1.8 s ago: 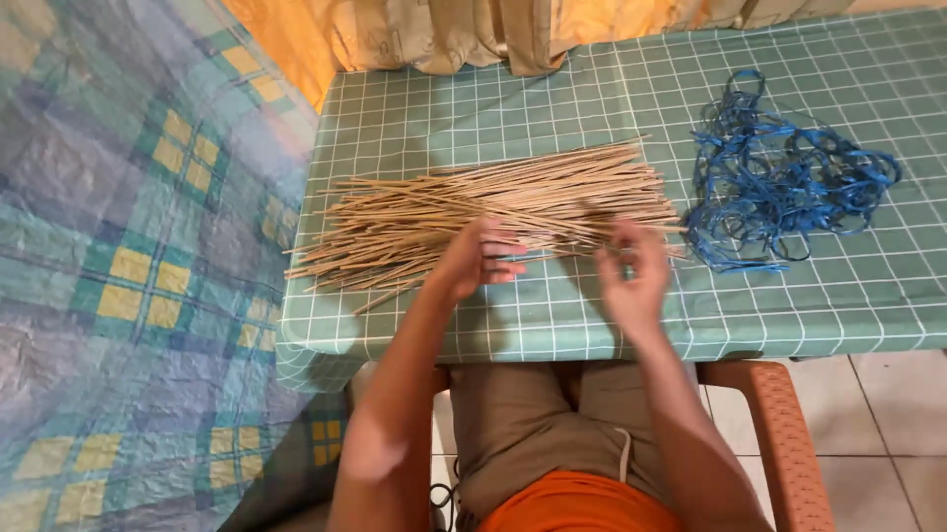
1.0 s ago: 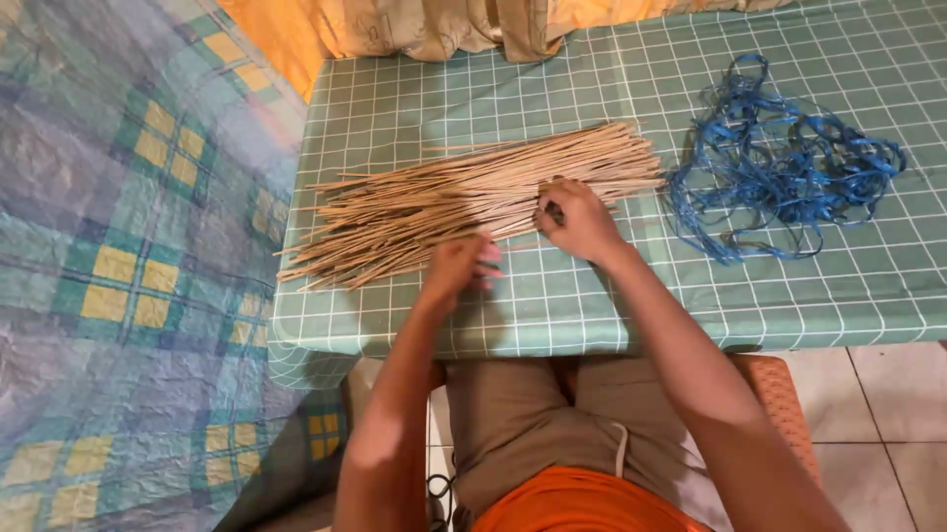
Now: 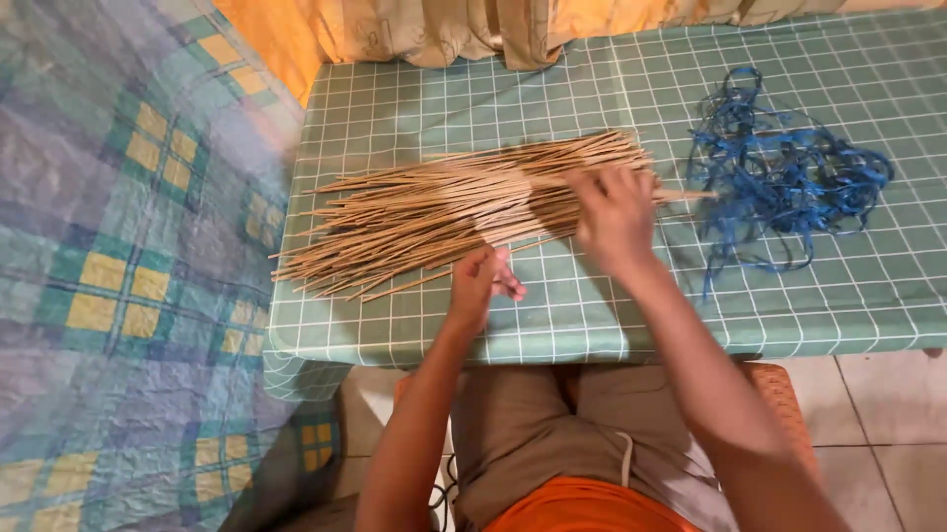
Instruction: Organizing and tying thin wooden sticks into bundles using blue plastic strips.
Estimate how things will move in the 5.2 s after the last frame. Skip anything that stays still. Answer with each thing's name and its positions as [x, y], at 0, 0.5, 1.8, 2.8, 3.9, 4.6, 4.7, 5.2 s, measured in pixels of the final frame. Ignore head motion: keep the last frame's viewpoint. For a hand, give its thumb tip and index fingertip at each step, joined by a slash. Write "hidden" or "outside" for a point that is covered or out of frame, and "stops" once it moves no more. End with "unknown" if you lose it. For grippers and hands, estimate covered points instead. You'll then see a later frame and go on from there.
small bundle of thin wooden sticks: [540, 189] [446, 257] [455, 273] [410, 257] [407, 252] [410, 268] stops
left hand: [504, 251]/[509, 268] [450, 230]/[470, 249] [474, 243]/[473, 266] [434, 234]/[469, 252] [453, 231]/[492, 229] [431, 229]/[467, 242] [433, 231]/[468, 244] [440, 235]/[472, 250]
right hand: [588, 202]/[567, 185] [555, 242]/[563, 212] [563, 266]/[610, 212] [570, 268]/[566, 264] [584, 227]/[571, 223] [595, 250]/[653, 207] [588, 258]/[638, 209] [569, 265]/[634, 216]

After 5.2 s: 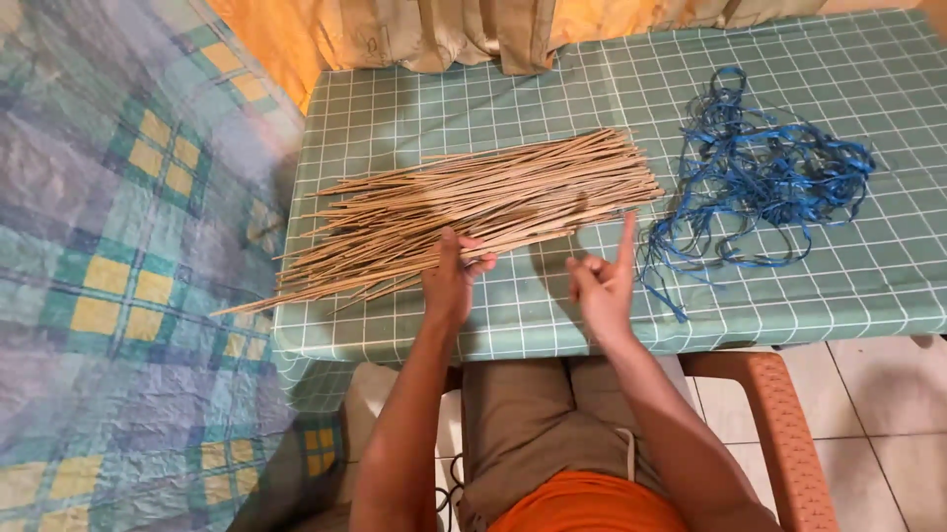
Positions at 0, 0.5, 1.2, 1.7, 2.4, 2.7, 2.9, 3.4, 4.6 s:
small bundle of thin wooden sticks: [419, 263] [413, 264] [410, 261] [411, 260] [408, 263] [391, 277] [409, 271] [418, 271] [423, 266]
left hand: [444, 233]/[476, 248] [448, 231]/[477, 250] [445, 226]/[476, 243] [450, 226]/[480, 245] [476, 234]/[497, 238] [458, 233]/[474, 245] [441, 230]/[462, 244] [444, 236]/[476, 245] [443, 233]/[473, 242]
right hand: [570, 260]/[634, 211] [560, 272]/[579, 221] [595, 189]/[583, 186] [586, 174]/[582, 173] [582, 242]/[554, 225] [533, 234]/[540, 215] [597, 219]/[611, 190] [553, 253]/[566, 207] [554, 249]/[612, 200]

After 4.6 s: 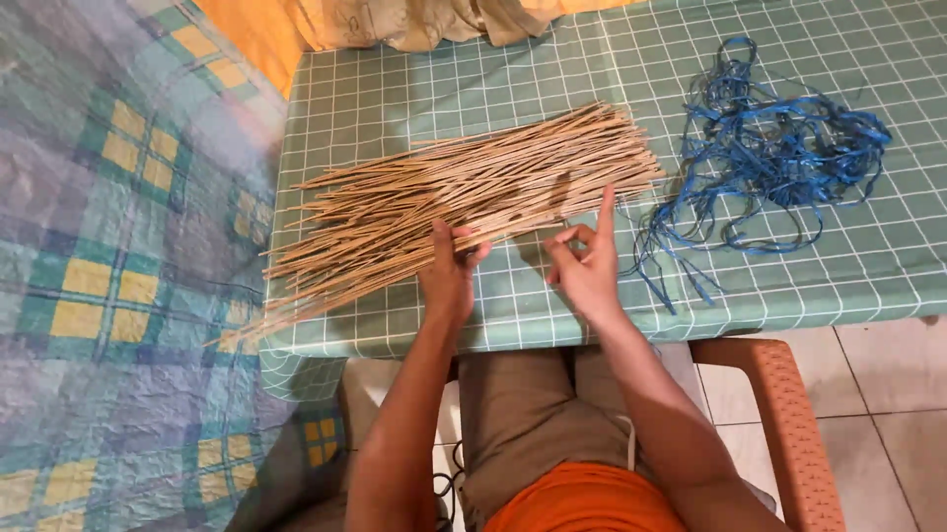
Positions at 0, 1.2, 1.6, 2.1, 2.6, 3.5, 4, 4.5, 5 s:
small bundle of thin wooden sticks: [414, 263] [406, 277] [414, 283] [395, 278] [395, 277] [404, 273] [404, 272] [398, 267] [392, 265]
left hand: [434, 228]/[467, 236] [449, 231]/[484, 244] [473, 236]/[508, 231] [477, 244]/[465, 199] [477, 237]/[484, 206] [448, 225]/[482, 219] [454, 227]/[487, 224] [461, 235]/[470, 207] [467, 240]/[481, 214]
right hand: [551, 242]/[611, 187] [576, 226]/[571, 219] [588, 210]/[590, 206] [576, 171]/[578, 164] [638, 134]/[630, 133] [594, 228]/[637, 186] [581, 239]/[629, 203] [561, 259]/[556, 219] [569, 182]/[557, 176]

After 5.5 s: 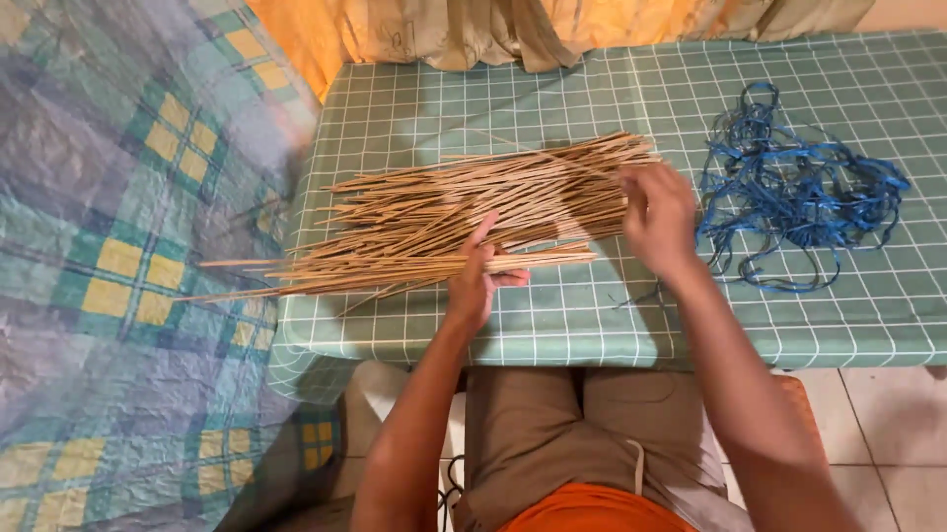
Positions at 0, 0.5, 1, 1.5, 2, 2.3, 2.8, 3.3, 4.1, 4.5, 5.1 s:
left hand: [491, 249]/[496, 216] [484, 241]/[510, 250] [487, 243]/[513, 252] [495, 242]/[523, 254] [466, 234]/[492, 243] [469, 236]/[495, 242] [481, 240]/[477, 211] [505, 243]/[492, 208] [476, 237]/[488, 226] [477, 239]/[489, 233] [466, 240]/[495, 254]
right hand: [629, 191]/[614, 187] [614, 244]/[630, 212] [623, 248]/[627, 230] [613, 251]/[625, 229] [617, 229]/[609, 215] [605, 219]/[602, 216] [688, 180]/[679, 171] [595, 248]/[588, 241] [636, 243]/[670, 204] [601, 258]/[630, 211] [592, 253]/[588, 235]

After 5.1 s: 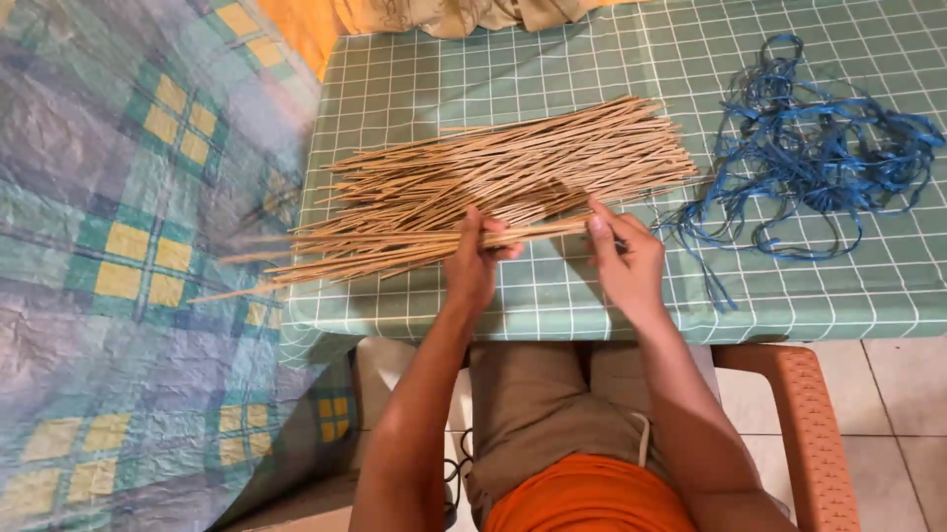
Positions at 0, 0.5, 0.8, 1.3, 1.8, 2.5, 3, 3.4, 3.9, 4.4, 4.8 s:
left hand: [467, 213]/[497, 227] [497, 224]/[503, 200] [493, 226]/[497, 197] [494, 221]/[503, 199] [499, 221]/[516, 202] [504, 218]/[532, 211] [480, 212]/[495, 190] [486, 212]/[505, 197] [497, 219]/[517, 213] [499, 218]/[519, 211] [500, 216]/[528, 219]
right hand: [597, 223]/[593, 204] [604, 220]/[597, 218] [644, 204]/[638, 200] [610, 183]/[606, 176] [667, 145]/[653, 138] [589, 240]/[579, 227] [623, 232]/[650, 189] [582, 249]/[597, 204] [625, 218]/[622, 218] [631, 217]/[670, 214] [631, 220]/[623, 219]

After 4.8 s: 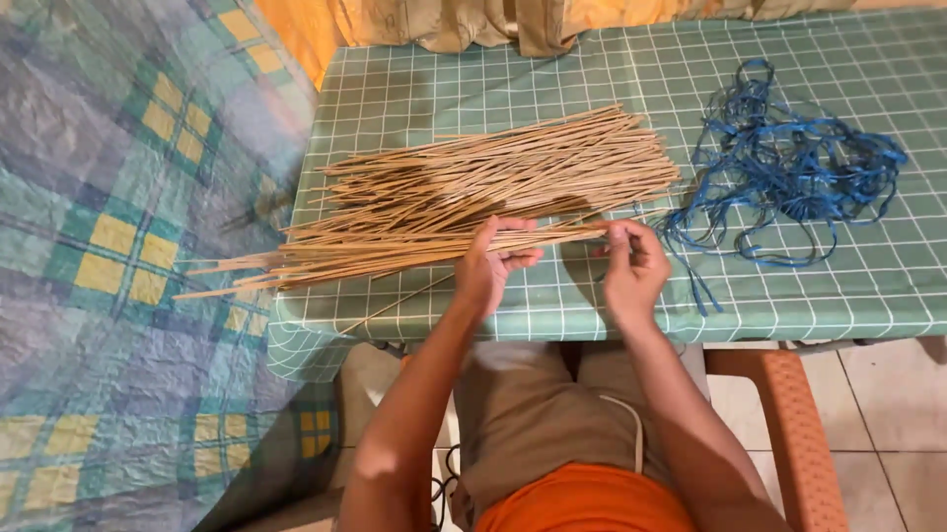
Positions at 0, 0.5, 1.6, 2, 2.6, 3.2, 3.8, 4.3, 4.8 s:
small bundle of thin wooden sticks: [414, 251] [408, 250] [389, 253] [388, 252] [402, 253] [407, 248] [408, 247] [409, 248] [402, 249]
left hand: [493, 219]/[520, 223] [497, 222]/[513, 205] [489, 226]/[497, 201] [489, 218]/[495, 198] [467, 218]/[471, 190] [467, 215]/[487, 205] [483, 219]/[501, 209] [498, 218]/[504, 194] [496, 217]/[511, 218]
right hand: [620, 223]/[613, 223] [606, 206]/[601, 200] [587, 227]/[560, 220] [582, 225]/[580, 192] [600, 228]/[628, 170] [568, 243]/[570, 206] [615, 225]/[613, 221] [641, 214]/[612, 197] [592, 221]/[580, 199]

